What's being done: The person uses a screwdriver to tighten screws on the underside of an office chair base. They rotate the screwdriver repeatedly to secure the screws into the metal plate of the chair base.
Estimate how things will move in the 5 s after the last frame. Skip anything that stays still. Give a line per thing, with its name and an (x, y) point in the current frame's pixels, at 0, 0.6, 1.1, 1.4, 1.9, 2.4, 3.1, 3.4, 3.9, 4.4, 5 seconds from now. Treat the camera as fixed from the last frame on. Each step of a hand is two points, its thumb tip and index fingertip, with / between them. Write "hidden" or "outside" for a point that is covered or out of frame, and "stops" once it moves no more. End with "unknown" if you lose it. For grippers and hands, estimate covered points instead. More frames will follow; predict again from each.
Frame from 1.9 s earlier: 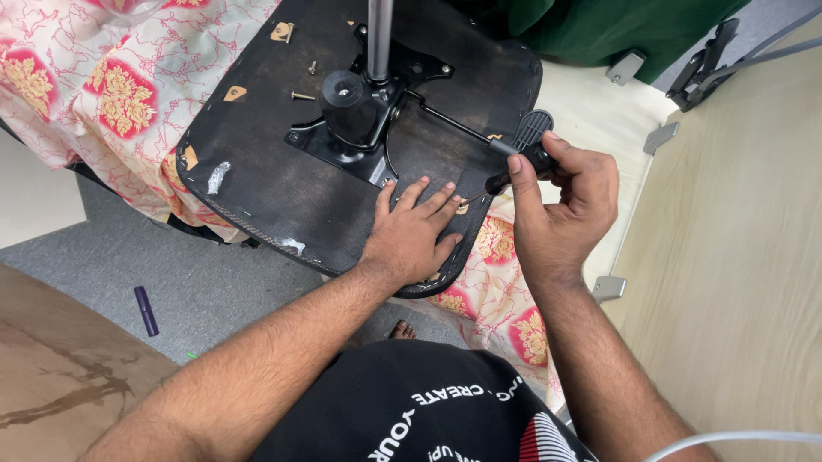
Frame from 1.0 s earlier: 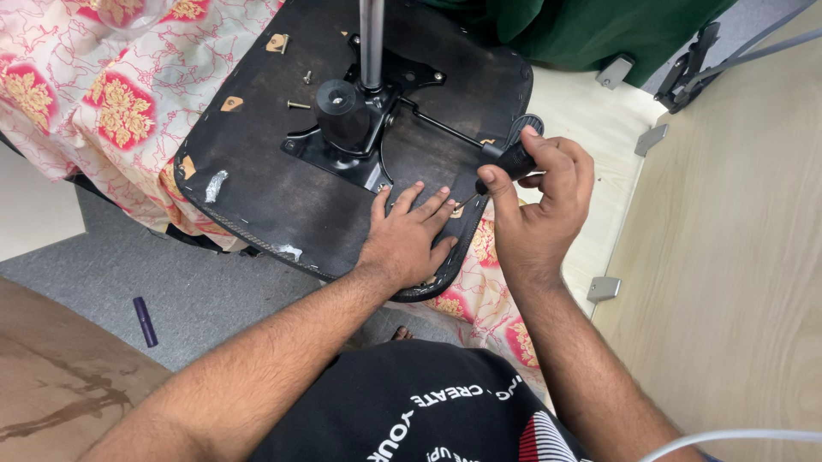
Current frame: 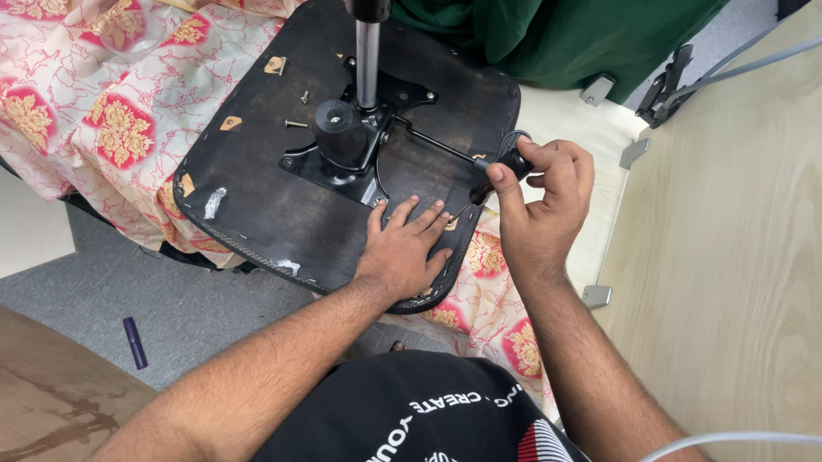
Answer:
right hand: (494, 162)/(521, 148) (501, 170)/(509, 147) (501, 182)/(529, 150) (494, 168)/(515, 156) (505, 171)/(509, 147) (508, 170)/(517, 142) (498, 171)/(513, 144) stops

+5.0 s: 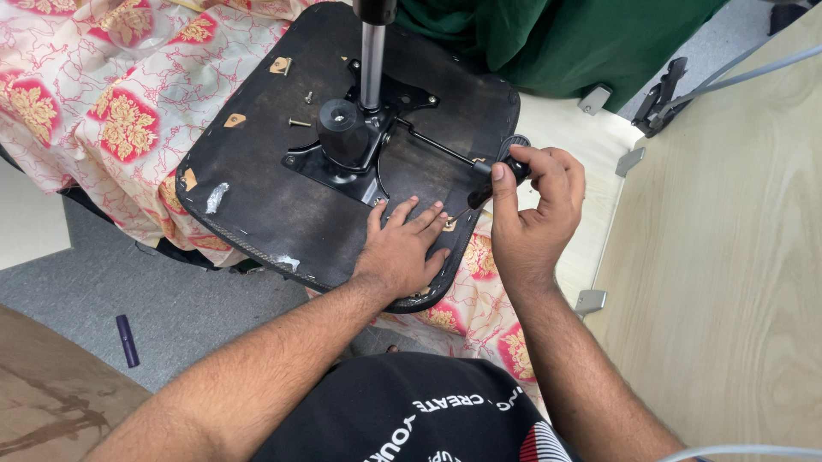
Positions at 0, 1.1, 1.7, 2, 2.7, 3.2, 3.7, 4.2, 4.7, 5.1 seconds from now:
right hand: (500, 167)/(513, 154) (498, 168)/(520, 160) (502, 166)/(525, 152) (514, 170)/(541, 146) (516, 165)/(522, 149) (518, 170)/(520, 145) (507, 166)/(511, 140) (509, 166)/(511, 140) (513, 167)/(519, 144) (511, 176)/(529, 145)

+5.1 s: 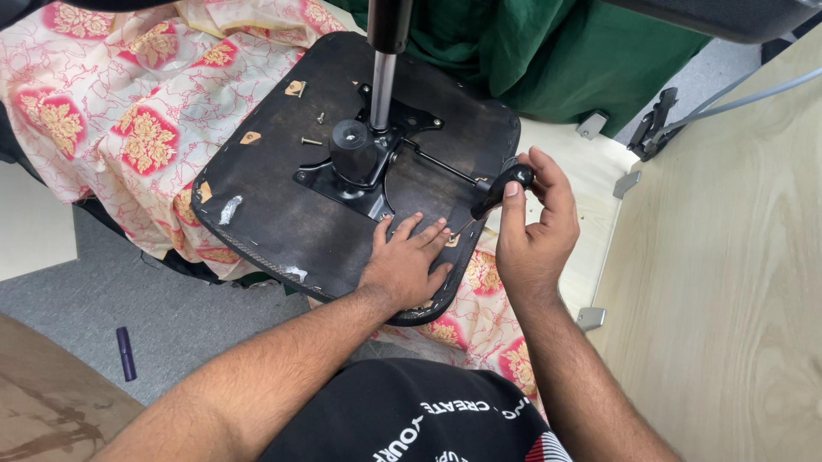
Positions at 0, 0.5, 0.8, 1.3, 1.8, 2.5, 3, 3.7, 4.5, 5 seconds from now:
right hand: (514, 190)/(531, 162) (512, 185)/(525, 157) (500, 184)/(515, 170) (504, 181)/(515, 166) (501, 179)/(515, 164) (519, 178)/(522, 157) (520, 178)/(526, 159) (503, 178)/(516, 163) stops

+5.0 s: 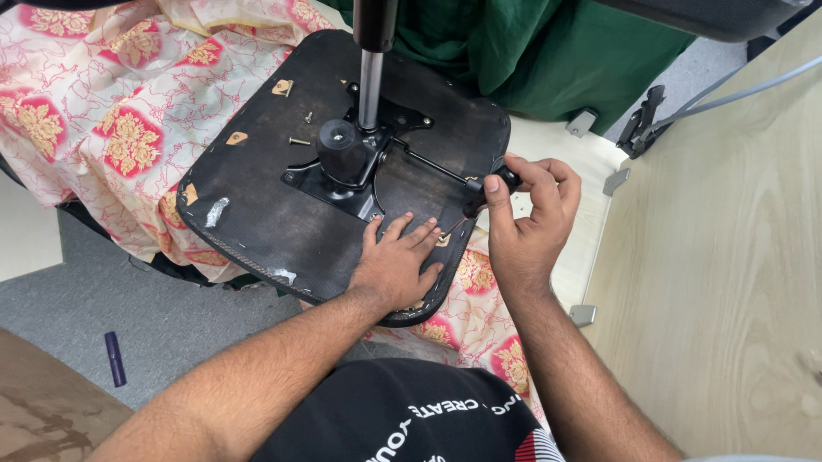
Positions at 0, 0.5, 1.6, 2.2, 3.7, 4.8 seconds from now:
right hand: (493, 179)/(509, 161) (485, 198)/(494, 179) (502, 182)/(506, 158) (490, 180)/(503, 160) (496, 182)/(502, 158) (490, 182)/(506, 165)

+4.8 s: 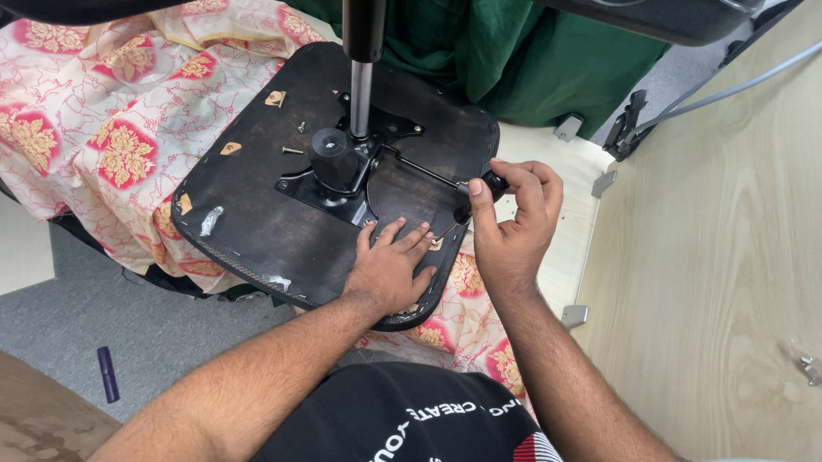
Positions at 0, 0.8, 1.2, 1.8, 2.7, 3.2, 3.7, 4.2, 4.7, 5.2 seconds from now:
right hand: (480, 183)/(494, 166) (496, 180)/(509, 154) (479, 180)/(493, 171) (484, 180)/(499, 173) (487, 180)/(503, 162) (486, 176)/(500, 159) (492, 179)/(500, 155) (499, 179)/(503, 155) (498, 178)/(499, 154) (496, 184)/(512, 156)

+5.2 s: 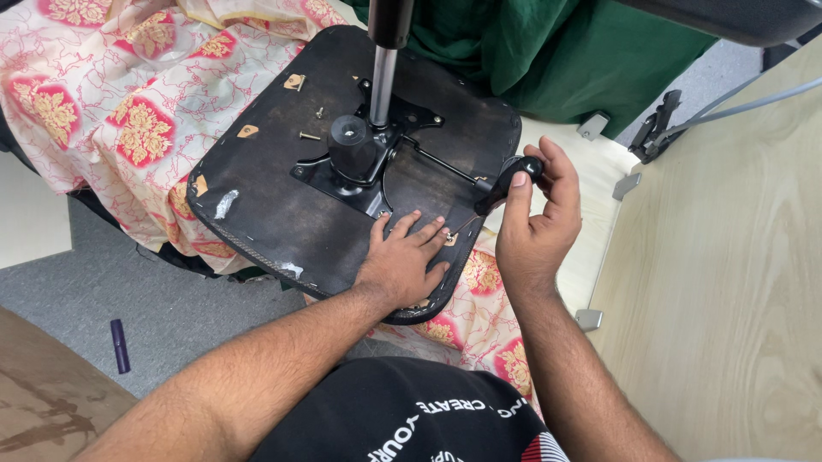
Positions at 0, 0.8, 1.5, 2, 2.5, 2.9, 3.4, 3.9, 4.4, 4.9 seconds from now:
black-handled screwdriver: (503, 185) (502, 189) (501, 190) (503, 190) (501, 193) (499, 194) (502, 186) (501, 190) (499, 187) (532, 186)
left hand: (442, 266)/(440, 233) (443, 266)/(442, 231) (442, 266)/(441, 231) (442, 266)/(441, 231) (442, 267)/(441, 231) (442, 266)/(442, 231) (443, 266)/(444, 232) (443, 266)/(443, 232) (443, 266)/(442, 232) (459, 241)/(454, 230)
right hand: (522, 183)/(541, 154) (497, 172)/(521, 157) (505, 173)/(520, 161) (504, 171)/(523, 160) (499, 171)/(521, 158) (516, 173)/(522, 159) (512, 178)/(539, 144) (511, 182)/(525, 162) (497, 179)/(517, 152) (544, 178)/(571, 156)

